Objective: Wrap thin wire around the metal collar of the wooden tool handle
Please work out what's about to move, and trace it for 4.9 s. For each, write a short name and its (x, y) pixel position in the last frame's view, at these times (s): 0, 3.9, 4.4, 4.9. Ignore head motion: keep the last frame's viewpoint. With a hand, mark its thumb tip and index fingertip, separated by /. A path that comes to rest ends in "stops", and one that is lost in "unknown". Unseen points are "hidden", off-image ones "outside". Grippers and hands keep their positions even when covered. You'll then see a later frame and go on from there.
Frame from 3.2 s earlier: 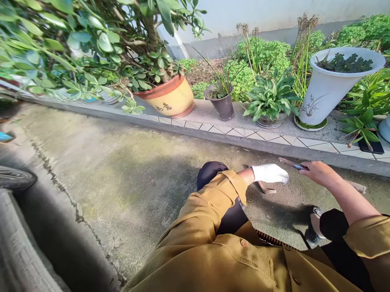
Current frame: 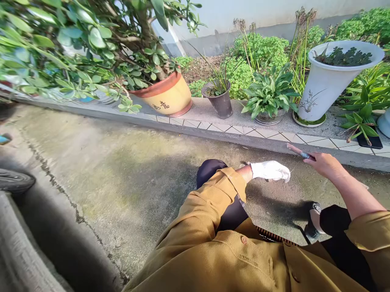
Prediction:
wooden tool handle with metal collar: (323, 164) (331, 151) (335, 175) (326, 175)
right hand: (304, 160)/(307, 161) (326, 146)/(321, 145) (311, 171)/(311, 172) (316, 180)/(311, 180)

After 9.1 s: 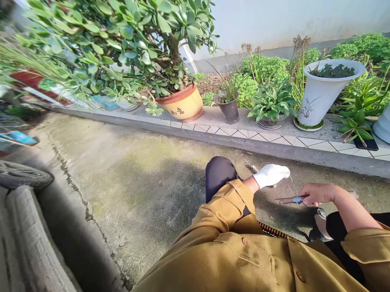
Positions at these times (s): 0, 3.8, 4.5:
wooden tool handle with metal collar: (314, 198) (310, 195) (322, 184)
left hand: (287, 174)/(287, 178) (288, 177)/(288, 179) (291, 182)/(288, 185)
right hand: (305, 206)/(309, 206) (303, 202)/(302, 204) (304, 180)/(304, 182)

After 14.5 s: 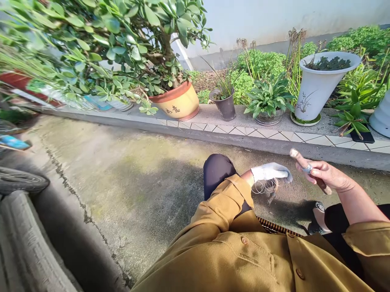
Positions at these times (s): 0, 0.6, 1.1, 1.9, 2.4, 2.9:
wooden tool handle with metal collar: hidden (318, 160) (311, 162) (315, 161) (317, 156) (349, 149)
thin metal wire: (265, 186) (268, 182) (273, 153) (256, 141) hidden hidden
left hand: (290, 178)/(291, 182) (288, 165)/(290, 167) (282, 156)/(285, 158) (275, 155)/(270, 153) (264, 144)/(260, 138) (259, 140)/(259, 136)

